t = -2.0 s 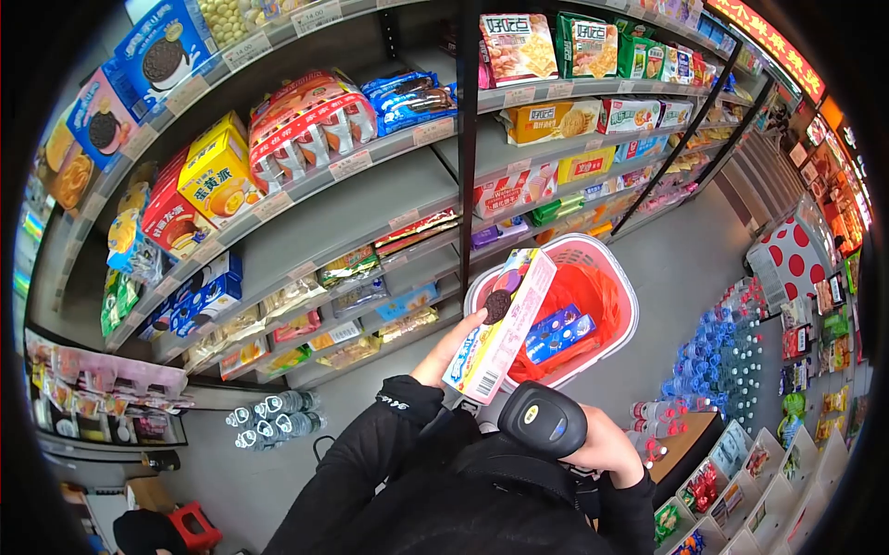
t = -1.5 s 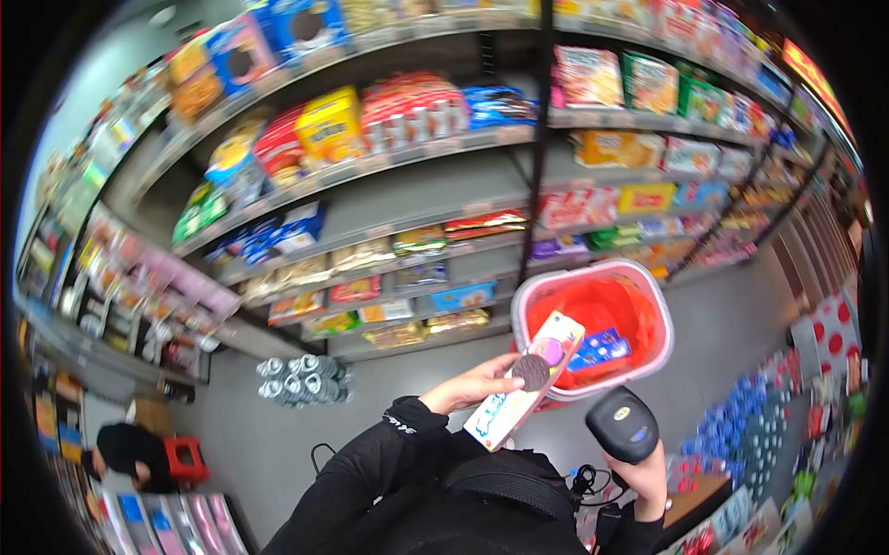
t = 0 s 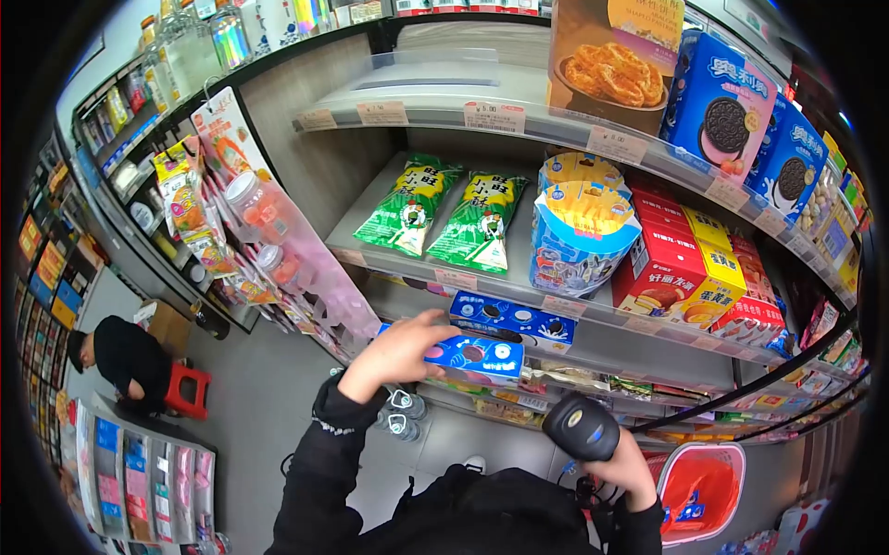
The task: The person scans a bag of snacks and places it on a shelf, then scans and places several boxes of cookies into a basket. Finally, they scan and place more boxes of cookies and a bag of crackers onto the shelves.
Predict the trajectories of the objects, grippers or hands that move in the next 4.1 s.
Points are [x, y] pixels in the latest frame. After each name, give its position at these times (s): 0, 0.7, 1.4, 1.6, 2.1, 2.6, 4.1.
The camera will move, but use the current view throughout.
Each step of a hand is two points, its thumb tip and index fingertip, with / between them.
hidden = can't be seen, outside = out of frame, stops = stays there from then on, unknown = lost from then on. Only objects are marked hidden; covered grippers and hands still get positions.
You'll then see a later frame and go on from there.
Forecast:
black handheld barcode scanner: [581, 427] [572, 359] [598, 405] [597, 413] [602, 413] [599, 416] [602, 446]
pink, cream and blue Oreo box: [456, 355] [468, 355] [436, 305] [422, 301] [414, 294] stops
left hand: [440, 372]/[458, 331] [450, 369]/[471, 332] [415, 311]/[432, 285] [400, 304]/[415, 283] [392, 282]/[397, 268] [404, 303]/[408, 277] [450, 349]/[459, 303]
right hand: [582, 464]/[583, 428] [568, 391]/[573, 366] [587, 439]/[595, 414] [586, 444]/[594, 421] [589, 442]/[592, 426] [589, 443]/[591, 427] [595, 477]/[605, 444]

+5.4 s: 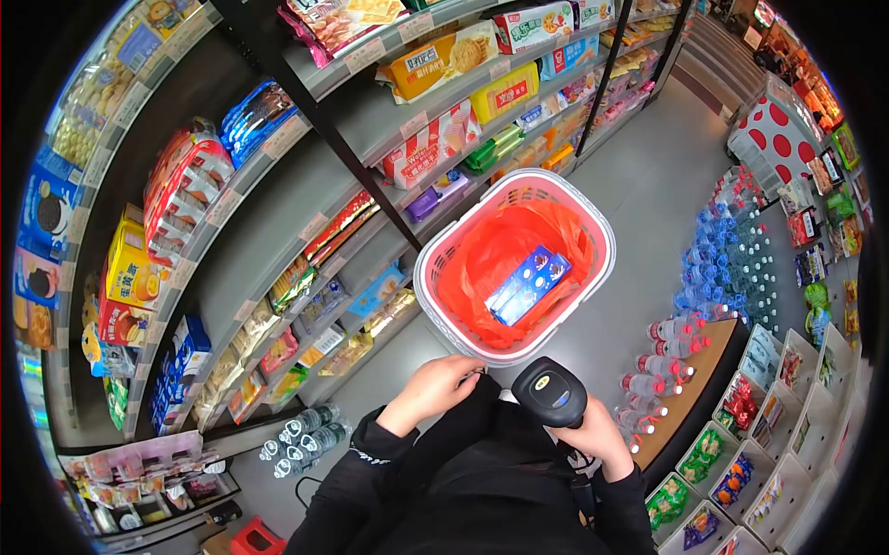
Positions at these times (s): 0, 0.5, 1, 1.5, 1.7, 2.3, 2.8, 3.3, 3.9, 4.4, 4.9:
black handheld barcode scanner: [549, 393] [561, 337] [592, 298] [610, 277] [608, 271] [554, 277] [510, 305] [522, 325] [551, 355] [465, 361] [297, 322]
blue Oreo box with milk splash: [535, 291] [535, 291] [540, 284] [529, 275] [517, 281] [463, 301] [426, 327] [429, 340] [428, 388] [371, 385] [235, 311]
left hand: [475, 379]/[482, 366] [513, 304]/[521, 290] [530, 307]/[523, 289] [533, 299]/[521, 286] [525, 282]/[506, 269] [428, 310]/[460, 310] [392, 327]/[428, 328] [395, 342]/[430, 335] [407, 408]/[422, 368] [350, 415]/[355, 362] [223, 345]/[210, 305]
right hand: [550, 429]/[553, 396] [557, 373]/[562, 349] [596, 329]/[593, 311] [622, 305]/[612, 284] [622, 298]/[612, 274] [572, 308]/[555, 276] [522, 342]/[512, 305] [528, 365]/[523, 331] [558, 394]/[550, 363] [474, 407]/[455, 348] [301, 359]/[295, 299]

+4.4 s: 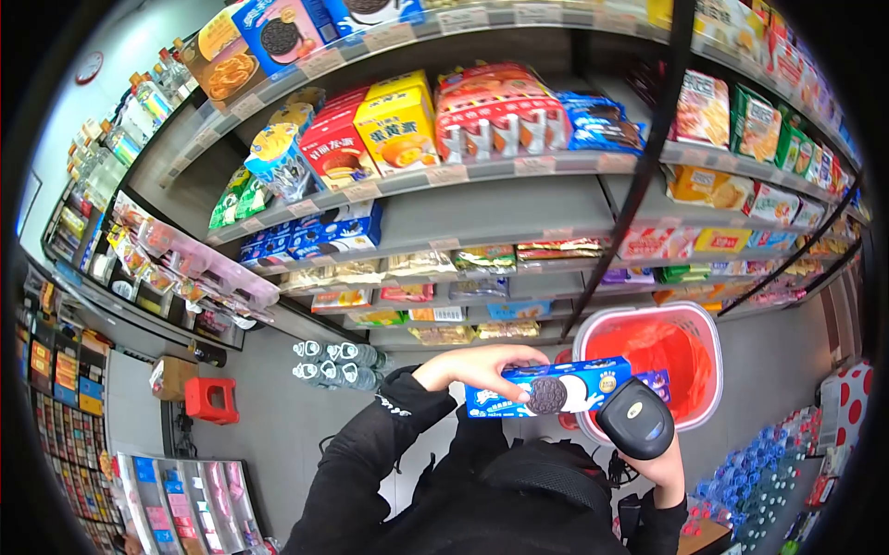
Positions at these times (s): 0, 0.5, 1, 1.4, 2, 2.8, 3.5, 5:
black handheld barcode scanner: [635, 419] [528, 300] [476, 212] [466, 213] [505, 268] [661, 479] [642, 513] [659, 482]
blue Oreo box with milk splash: [547, 390] [469, 245] [459, 228] [453, 218] [444, 204] stops
blue Oreo box with milk splash: hidden hidden hidden hidden [646, 399] [646, 399] [620, 393] [627, 403]
left hand: [522, 402]/[548, 365] [432, 260]/[454, 222] [420, 215]/[422, 202] [405, 216]/[408, 207] [439, 245]/[451, 227] [638, 407]/[646, 402] [628, 395]/[621, 381] [625, 380]/[625, 398]
right hand: [618, 454]/[632, 406] [511, 331]/[534, 281] [475, 232]/[482, 212] [460, 224]/[471, 207] [509, 299]/[512, 264] [648, 502]/[670, 476] [629, 524]/[643, 510] [641, 501]/[660, 480]

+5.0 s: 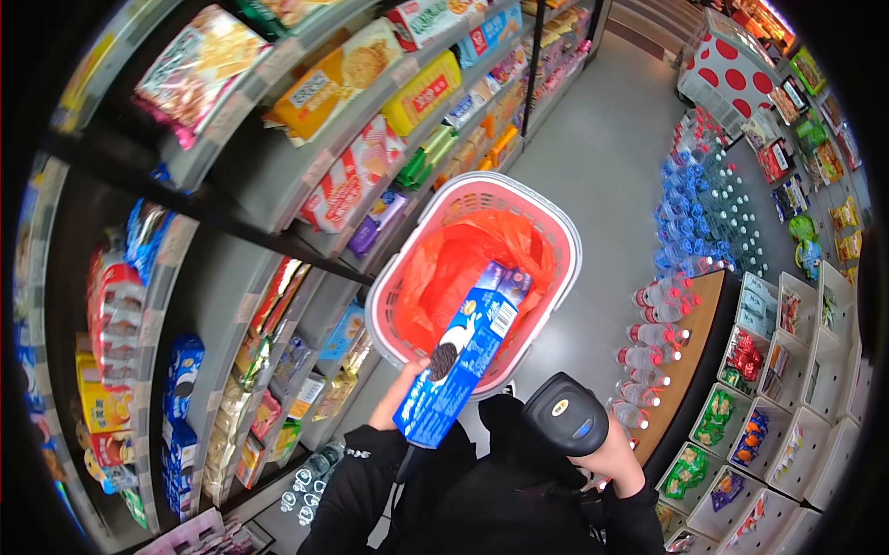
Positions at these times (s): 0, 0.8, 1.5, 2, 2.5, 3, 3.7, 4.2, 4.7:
black handheld barcode scanner: [565, 413] [324, 450] [234, 454] [202, 425] [217, 415] [193, 391] [193, 378] [186, 384] [184, 387]
blue Oreo box with milk splash: [456, 366] [268, 441] [209, 460] [188, 436] [200, 435] [176, 401] [184, 399] [187, 402] [186, 391]
left hand: [425, 356]/[451, 363] [243, 440]/[273, 433] [192, 462]/[215, 454] [177, 443]/[194, 425] [182, 436]/[200, 409] [185, 424]/[171, 398] [194, 408]/[178, 391] [199, 413]/[180, 389] [188, 397]/[173, 379]
right hand: [561, 451]/[565, 410] [339, 486]/[322, 450] [251, 481]/[235, 457] [225, 458]/[192, 406] [234, 448]/[207, 391] [206, 416]/[185, 375] [208, 394]/[190, 366] [200, 399]/[192, 377] [201, 406]/[181, 375]

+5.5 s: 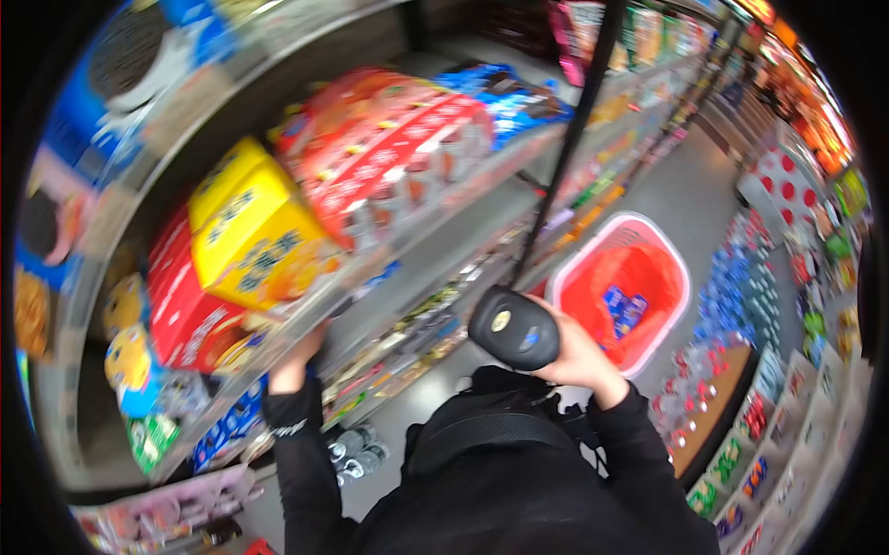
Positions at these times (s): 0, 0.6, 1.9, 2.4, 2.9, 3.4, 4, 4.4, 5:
black handheld barcode scanner: [514, 329] [604, 356] [702, 377] [704, 370] [717, 350] [706, 356] [693, 363] [683, 369] [563, 332]
lime green and blue Oreo box: [615, 308] [615, 308] [600, 317] [621, 308] [632, 308] [622, 320] [628, 316] [612, 313] [457, 312]
left hand: [324, 325]/[306, 292] [452, 324]/[462, 278] [621, 338]/[608, 324] [628, 316]/[613, 300] [638, 309]/[626, 296] [613, 319]/[626, 321] [626, 315]/[631, 308] [608, 316]/[610, 304] [449, 357]/[424, 302]
right hand: [523, 365]/[515, 299] [609, 391]/[615, 334] [704, 392]/[700, 374] [706, 386]/[702, 368] [719, 371]/[716, 348] [717, 376]/[705, 346] unknown

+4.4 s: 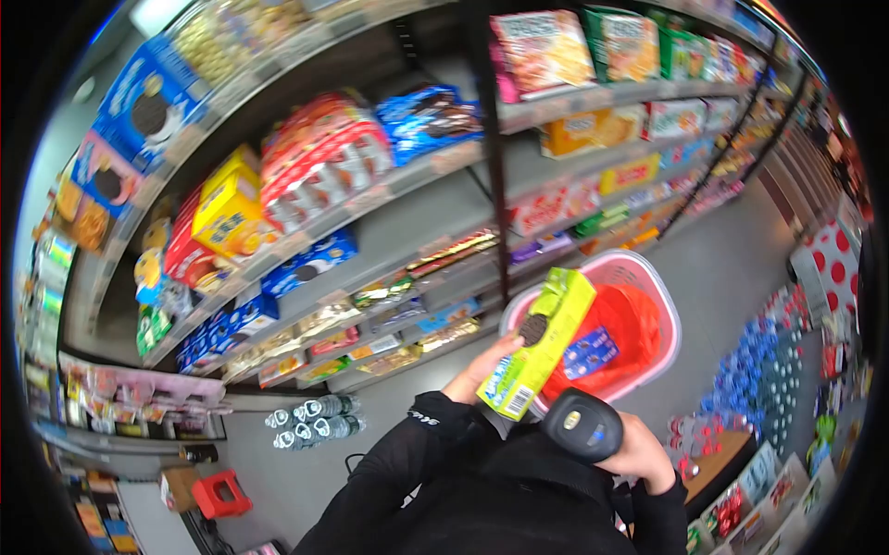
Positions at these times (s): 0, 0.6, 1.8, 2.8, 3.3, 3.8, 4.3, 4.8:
black handheld barcode scanner: [582, 426] [425, 333] [342, 286] [471, 375] [632, 417] [666, 438] [661, 438] [658, 434]
lime green and blue Oreo box: [536, 343] [352, 290] [324, 273] [315, 267] stops
blue box with English OREO logo: hidden hidden hidden [585, 344] [585, 344] [579, 360] [555, 371] [585, 349]
left hand: [518, 342]/[537, 334] [338, 325]/[338, 280] [305, 301]/[300, 264] [423, 335]/[436, 324] [582, 364]/[591, 355] [577, 354]/[573, 339] [560, 356]/[555, 342] [589, 335]/[583, 347]
right hand: [589, 459]/[586, 417] [422, 361]/[424, 310] [351, 311]/[346, 282] [474, 410]/[487, 361] [626, 445]/[637, 411] [659, 455]/[666, 435] [656, 453]/[659, 437] [651, 453]/[659, 429]

